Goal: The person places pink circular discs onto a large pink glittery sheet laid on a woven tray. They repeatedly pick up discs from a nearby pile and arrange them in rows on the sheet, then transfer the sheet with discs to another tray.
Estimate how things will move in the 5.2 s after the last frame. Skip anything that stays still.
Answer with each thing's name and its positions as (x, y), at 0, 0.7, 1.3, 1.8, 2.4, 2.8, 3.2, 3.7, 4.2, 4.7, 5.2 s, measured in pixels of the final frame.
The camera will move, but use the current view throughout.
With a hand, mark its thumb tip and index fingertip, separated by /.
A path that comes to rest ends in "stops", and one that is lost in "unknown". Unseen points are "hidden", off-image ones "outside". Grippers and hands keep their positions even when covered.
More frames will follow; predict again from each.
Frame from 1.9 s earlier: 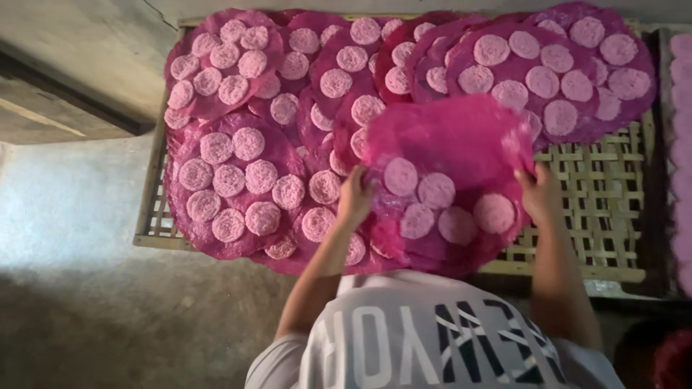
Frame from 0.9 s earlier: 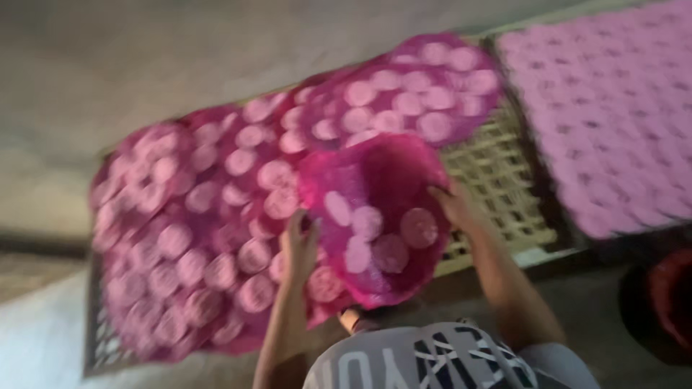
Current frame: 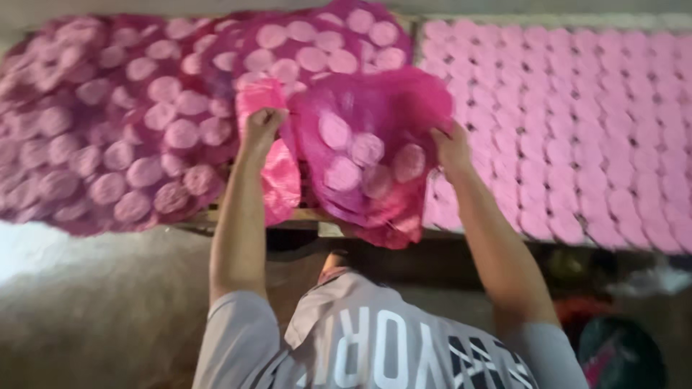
magenta glittery round sheet: (370, 146) (414, 167) (420, 185) (418, 156) (636, 172) (664, 154) stops
dark red round sheet: (384, 232) (411, 247) (401, 257) (406, 243) (636, 264) (658, 215) (672, 221) stops
magenta plastic sheet: (268, 151) (214, 164) (214, 164) (214, 164) hidden hidden hidden hidden hidden hidden hidden
pink disc: (409, 162) (441, 192) (451, 212) (462, 191) (681, 227) (680, 203) (659, 198) outside outside outside outside
pink disc: (376, 180) (400, 198) (409, 210) (422, 190) (645, 213) (666, 178) (652, 176) (616, 176) outside outside outside
pink disc: (367, 149) (390, 168) (402, 176) (411, 152) (631, 172) (657, 148) (650, 144) stops
pink disc: (334, 130) (358, 154) (375, 159) (387, 114) (606, 125) (634, 116) (629, 113) stops
pink disc: (343, 173) (364, 191) (375, 195) (382, 161) (601, 163) (626, 145) stops
left hand: (290, 107)/(290, 108) (333, 192)/(324, 176) (358, 177)/(350, 169) (364, 120)/(364, 111) (592, 122)/(590, 125) (631, 112)/(619, 99) (629, 195)/(638, 168) (603, 177)/(589, 161) (676, 174)/(670, 167) outside outside
right hand: (427, 122)/(425, 112) (469, 159)/(472, 148) (483, 188)/(487, 180) (504, 160)/(503, 146) outside outside (652, 214)/(654, 202) outside outside outside outside

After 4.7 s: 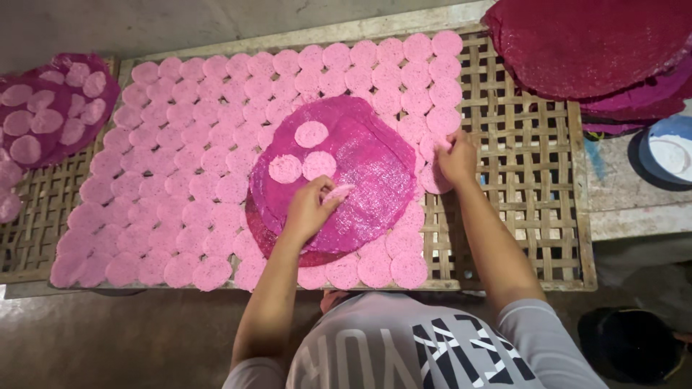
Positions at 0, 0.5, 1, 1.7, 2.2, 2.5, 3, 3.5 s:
pink disc: (435, 148) (442, 181) stops
pink disc: (337, 193) (368, 183) (438, 216) (439, 210) stops
pink disc: (319, 166) (319, 166) (324, 170) (422, 211) (438, 241) stops
pink disc: (310, 134) (310, 134) (310, 134) (310, 134) (317, 139) (372, 161) (437, 271) (404, 242)
left hand: (343, 198)/(336, 194) (379, 191)/(373, 184) (327, 168)/(314, 149) (389, 200)/(387, 181) (322, 129)/(308, 111) (380, 177)/(377, 149) (311, 213)/(307, 197) (166, 276)/(161, 279)
right hand: (437, 141)/(449, 134) (419, 164)/(413, 168) (443, 216)/(441, 207) (432, 216)/(425, 206) (441, 243)/(450, 234) (435, 228)/(423, 222) (445, 284)/(450, 272) (586, 219)/(598, 226)

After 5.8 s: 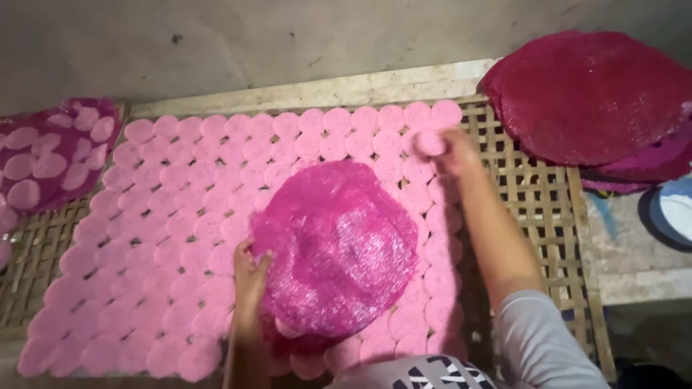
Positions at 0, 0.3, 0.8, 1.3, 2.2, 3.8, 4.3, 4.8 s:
magenta glittery round sheet: (335, 249) (336, 243) (343, 245) (391, 217) (453, 144) (636, 80) stops
bunch of dark red sheets: (589, 97) (589, 97) (597, 97) (587, 93) (475, 204) (554, 112) stops
pink disc: (430, 143) (471, 109) (476, 113) stops
pink disc: hidden hidden hidden hidden hidden (434, 184) (471, 138) (478, 138)
pink disc: hidden hidden hidden hidden hidden (323, 225) (324, 227) (433, 203)
left hand: (270, 249)/(256, 234) (269, 260)/(249, 241) (272, 253)/(256, 231) (344, 175)/(333, 143) (448, 62)/(431, 16) (394, 207)/(389, 197) (325, 224)/(320, 213) (427, 210)/(416, 192)
right hand: (435, 126)/(435, 120) (469, 101)/(471, 89) (591, 118)/(645, 125) (597, 112)/(611, 118) (490, 91)/(490, 61) (441, 182)/(435, 173) (471, 129)/(479, 121) (447, 193)/(433, 186)

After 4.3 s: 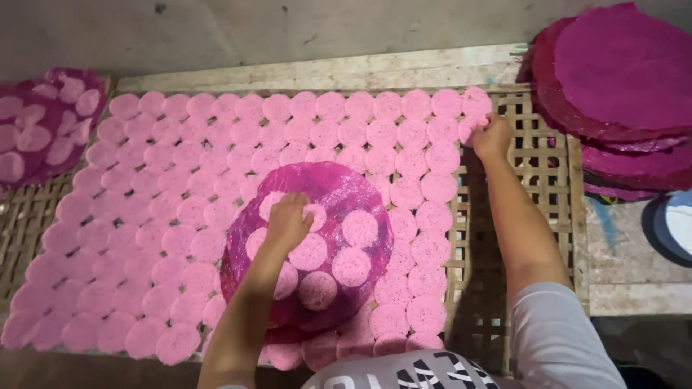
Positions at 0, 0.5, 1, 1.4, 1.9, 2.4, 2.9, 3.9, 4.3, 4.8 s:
pink disc: (311, 216) (424, 199) (473, 156) stops
pink disc: (360, 228) (360, 228) (359, 229) (401, 223) (466, 186) (474, 186) stops
pink disc: (351, 266) (351, 266) (351, 266) (351, 266) (351, 266) (360, 278) (439, 256) (469, 221) stops
pink disc: (275, 207) (275, 207) (275, 207) (275, 207) (275, 207) (275, 207) (275, 207) (394, 263) (467, 248) (468, 255)
pink disc: (308, 252) (308, 252) (308, 252) (308, 252) (308, 252) (308, 252) (308, 252) (308, 252) (314, 252) (365, 292)
left hand: (313, 213)/(309, 201) (417, 205)/(407, 186) (349, 235)/(344, 213) (401, 227)/(399, 218) (379, 234)/(377, 213) (352, 265)/(349, 255) (387, 253)/(378, 231) (375, 267)/(371, 246) (317, 243)/(309, 222) (367, 301)/(362, 286)
right hand: (473, 119)/(482, 111) (441, 187)/(427, 179) (475, 153)/(483, 134) (440, 211)/(421, 221) (478, 183)/(475, 176) (474, 183)/(491, 170) (446, 252)/(445, 242) (410, 251)/(394, 247) (470, 247)/(479, 236) (400, 285)/(378, 286)

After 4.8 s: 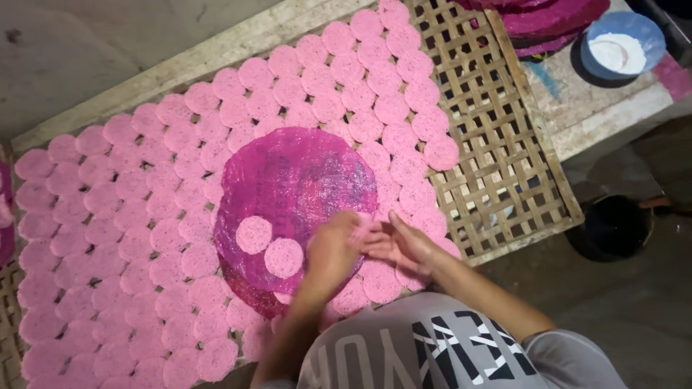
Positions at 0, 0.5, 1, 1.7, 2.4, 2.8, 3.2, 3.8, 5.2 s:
purple-pink printed round sheet: (296, 211) (296, 211) (296, 211) (296, 211) (296, 211) (296, 211) (296, 211) (290, 212) outside
pink disc: (364, 227) (443, 185) stops
pink disc: (325, 250) (325, 253) (348, 250) (450, 217) (448, 211) stops
pink disc: (283, 257) (283, 257) (283, 257) (283, 258) (403, 246) (461, 244) hidden hidden hidden
pink disc: (254, 234) (254, 234) (254, 234) (254, 234) (254, 234) (251, 227) (248, 252) (399, 73) (401, 2)
left hand: (369, 238)/(359, 227) (324, 254)/(311, 233) (355, 260)/(351, 249) (280, 268)/(258, 256) (385, 266)/(382, 243) (264, 219)/(244, 202) (246, 254)/(238, 246) (370, 188)/(351, 162) (271, 247)/(258, 240)
right hand: (392, 212)/(373, 223) (440, 184)/(448, 171) (417, 216)/(407, 213) (451, 220)/(455, 200) (426, 239)/(408, 235) (462, 249)/(467, 235) (443, 216)/(441, 200) (401, 73)/(396, 66) outside

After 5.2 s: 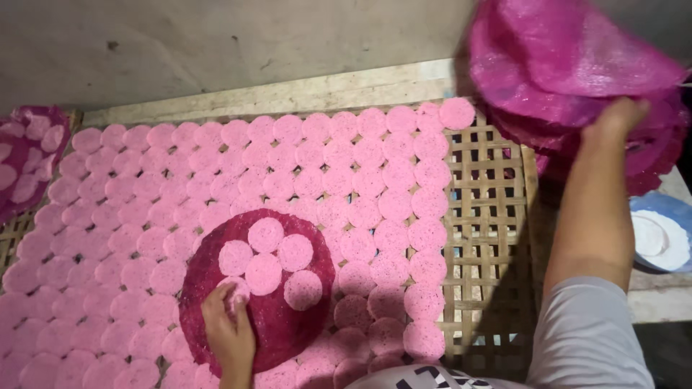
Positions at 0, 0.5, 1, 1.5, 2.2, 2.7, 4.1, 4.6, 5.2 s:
purple-pink printed round sheet: (573, 49) hidden hidden hidden hidden hidden (657, 40) stops
woven bamboo tray: (281, 243) (281, 243) (283, 234) (294, 239) (288, 232) (288, 234) (301, 220) stops
pink disc: (294, 252) (294, 252) (294, 252) (294, 252) (294, 252) (294, 252) (514, 122) (524, 96) (521, 101)
pink disc: (266, 234) (266, 234) (266, 234) (266, 234) (266, 234) (266, 234) (327, 202) (386, 183) (527, 125)
left hand: (240, 296)/(233, 284) (214, 288)/(200, 276) (18, 365)/outside (37, 378)/(65, 359) outside/(39, 378) outside/(26, 376) (333, 197)/(326, 190) (388, 182)/(382, 177) (358, 200)/(350, 190)
right hand: (638, 90)/(648, 87) (560, 112)/(558, 113) unknown

